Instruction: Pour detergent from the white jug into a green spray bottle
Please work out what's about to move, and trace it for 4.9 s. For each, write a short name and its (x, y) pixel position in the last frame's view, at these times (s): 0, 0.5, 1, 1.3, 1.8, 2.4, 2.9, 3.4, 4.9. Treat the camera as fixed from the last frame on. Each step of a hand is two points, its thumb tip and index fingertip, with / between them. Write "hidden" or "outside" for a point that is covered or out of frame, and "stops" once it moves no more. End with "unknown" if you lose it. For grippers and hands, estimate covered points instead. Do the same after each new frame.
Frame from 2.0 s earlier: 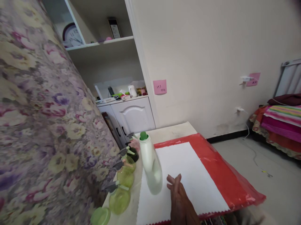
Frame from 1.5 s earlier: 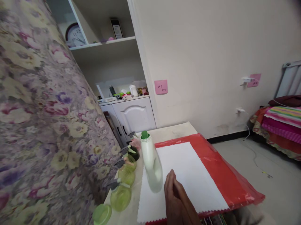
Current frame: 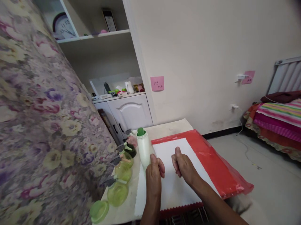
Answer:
translucent green spray bottle: (118, 193) (118, 193) (118, 193) (118, 193) (118, 193) (118, 195) (159, 208) (178, 223) (181, 221)
gray spray head with green trigger: (111, 181) (111, 181) (111, 181) (111, 181) (111, 181) (113, 185) (152, 188) (169, 184) (168, 186)
left hand: (153, 155)/(164, 173) (151, 155)/(163, 173) (164, 162)/(168, 173) (173, 193)/(178, 194) (120, 210)/(111, 205) (125, 193)/(110, 191) (164, 210)/(147, 195) unknown
right hand: (177, 149)/(177, 172) (179, 147)/(179, 171) (175, 158)/(174, 170) (179, 183)/(177, 186) (173, 202)/(172, 203) (172, 210)/(171, 211) outside/(165, 193) outside/(168, 197) outside/(171, 197)

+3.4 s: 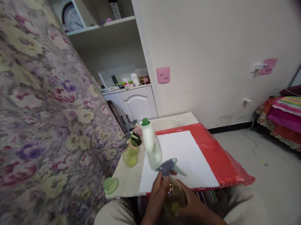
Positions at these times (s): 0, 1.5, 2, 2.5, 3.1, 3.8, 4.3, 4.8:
translucent green spray bottle: (174, 198) (177, 197) (179, 200) (175, 197) (174, 198) (177, 165) (175, 162) (169, 160)
gray spray head with green trigger: (169, 167) (167, 168) (168, 170) (153, 170) (134, 169) (139, 167) (122, 163) (121, 167)
right hand: (179, 222)/(167, 179) (179, 224)/(170, 179) outside/(170, 176) outside/(169, 182) outside/(170, 183) (174, 174)/(178, 156) (171, 168)/(177, 153) (161, 170)/(163, 162)

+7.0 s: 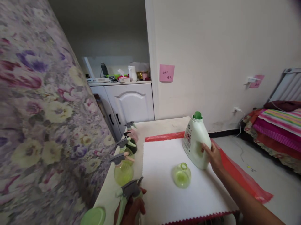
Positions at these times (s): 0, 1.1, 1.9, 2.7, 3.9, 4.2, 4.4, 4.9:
translucent green spray bottle: (182, 176) (176, 165) stops
gray spray head with green trigger: hidden (128, 193) (153, 178) (148, 176) stops
right hand: (204, 145)/(206, 148) (174, 173)/(180, 156) (189, 183)/(187, 174) (189, 184)/(185, 178) (203, 147)/(204, 145) (202, 141)/(204, 151) (203, 141)/(203, 152) unknown

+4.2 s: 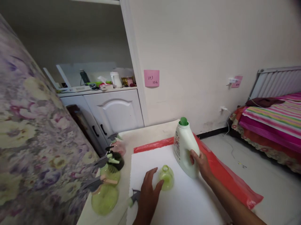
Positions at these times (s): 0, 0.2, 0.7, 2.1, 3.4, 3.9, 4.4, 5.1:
white detergent jug: (186, 149) (186, 150) hidden (213, 177) (221, 183) stops
translucent green spray bottle: (166, 178) (166, 178) (166, 179) (166, 179) (165, 189) stops
left hand: (160, 180)/(157, 170) (160, 181)/(159, 171) (160, 180)/(158, 169) (167, 172)/(167, 166) (167, 181)/(167, 173) stops

